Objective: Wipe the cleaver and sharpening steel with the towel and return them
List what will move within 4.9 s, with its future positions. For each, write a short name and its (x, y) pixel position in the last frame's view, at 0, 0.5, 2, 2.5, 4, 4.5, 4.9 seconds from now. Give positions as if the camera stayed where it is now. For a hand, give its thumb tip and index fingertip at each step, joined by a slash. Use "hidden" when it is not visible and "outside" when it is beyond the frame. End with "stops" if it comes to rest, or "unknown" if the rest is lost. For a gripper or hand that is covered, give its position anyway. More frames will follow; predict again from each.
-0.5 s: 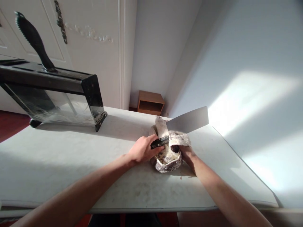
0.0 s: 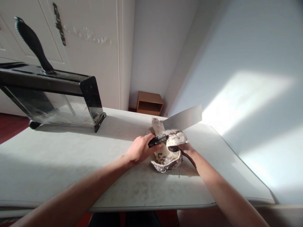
black-handled cleaver: (178, 122) (170, 113) (178, 114) (172, 115) (173, 114) (174, 123) (171, 123)
cream patterned towel: hidden (165, 151) (169, 146) (168, 153) (161, 158) stops
left hand: (161, 145)/(154, 146) (160, 140)/(154, 136) (170, 150)/(163, 134) (165, 147)/(164, 135) (166, 154)/(158, 152) (162, 151)/(155, 150) (170, 164)/(169, 147)

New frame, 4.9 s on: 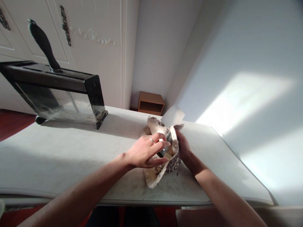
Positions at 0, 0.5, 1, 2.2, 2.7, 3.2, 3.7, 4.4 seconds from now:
black-handled cleaver: (171, 121) (157, 128) (151, 132) (111, 77) (7, 35) outside outside outside
cream patterned towel: (161, 157) (156, 173) (153, 177) (160, 159) (158, 153) (158, 149) stops
left hand: (168, 160)/(168, 144) (172, 161)/(175, 157) (176, 168)/(179, 167) unknown
right hand: (171, 129)/(169, 132) (165, 134)/(168, 143) (163, 134)/(167, 142) (164, 142)/(164, 142) (167, 139)/(165, 139) (167, 138)/(167, 139) (167, 136)/(167, 138) (167, 136)/(165, 137)

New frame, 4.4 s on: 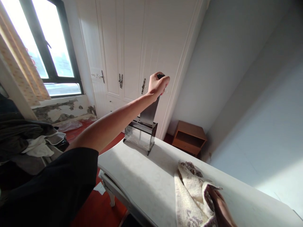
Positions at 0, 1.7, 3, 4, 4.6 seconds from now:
black-handled cleaver: (150, 109) (150, 114) (147, 134) stops
left hand: (168, 83)/(163, 80) (166, 89)/(161, 86) (158, 112)/(154, 111) (155, 117)/(153, 117) (156, 118)/(154, 117)

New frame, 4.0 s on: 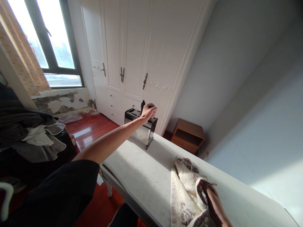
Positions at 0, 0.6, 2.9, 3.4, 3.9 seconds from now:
black-handled cleaver: (144, 129) (145, 129) (150, 117) stops
cream patterned towel: (190, 194) (190, 194) hidden (188, 183) hidden
left hand: (155, 111)/(153, 111) (156, 112)/(154, 111) (141, 110)/(141, 104) (144, 110)/(142, 110) (144, 105)/(143, 105)

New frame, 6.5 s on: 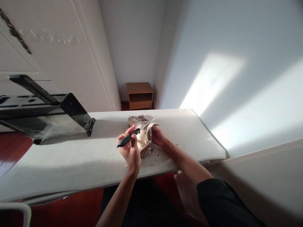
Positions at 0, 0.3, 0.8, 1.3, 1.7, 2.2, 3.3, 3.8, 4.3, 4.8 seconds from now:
black-handled sharpening steel: (138, 131) (147, 130) (151, 126) (153, 122) (152, 124) (151, 124) (135, 120) (136, 120) (139, 121) (149, 123)
cream patterned towel: (143, 136) (145, 130) (148, 132) (145, 134) (145, 136) (144, 134) (151, 128) (152, 126) (151, 126) (148, 128)
left hand: (135, 135)/(129, 136) (144, 139)/(139, 138) (142, 132)/(142, 134) (143, 128)/(138, 133) (143, 134)/(140, 132) (138, 128)/(139, 126) (123, 117)/(120, 117) (125, 119)/(121, 117) (127, 118)/(122, 124) (136, 125)/(134, 130)
right hand: (149, 125)/(147, 126) (151, 123)/(149, 123) (152, 124)/(152, 123) (150, 127)/(152, 124) (148, 129)/(151, 125) (150, 126)/(152, 124) (160, 121)/(161, 120) (163, 119)/(164, 119) (163, 119)/(163, 119) (153, 123)/(154, 122)

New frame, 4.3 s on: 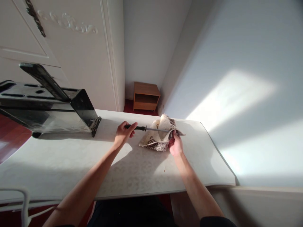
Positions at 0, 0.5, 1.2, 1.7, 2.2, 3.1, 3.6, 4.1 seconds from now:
black-handled sharpening steel: (150, 129) (159, 133) (167, 141) (169, 143) (168, 140) (168, 139) (168, 142) (167, 139)
cream patterned towel: (160, 135) (157, 137) (152, 144) (152, 149) stops
left hand: (137, 124)/(130, 129) (146, 133)/(142, 137) (146, 134)/(146, 138) (148, 135)/(147, 140) (147, 133)/(145, 138) (148, 140)/(151, 139) (147, 140)/(152, 139) (144, 139)/(150, 137)
right hand: (174, 131)/(173, 130) (165, 134)/(165, 133) (159, 141)/(158, 137) (160, 144)/(160, 142) (161, 143)/(161, 143) (160, 142)/(160, 140) (160, 142)/(160, 136) (158, 142)/(158, 140)

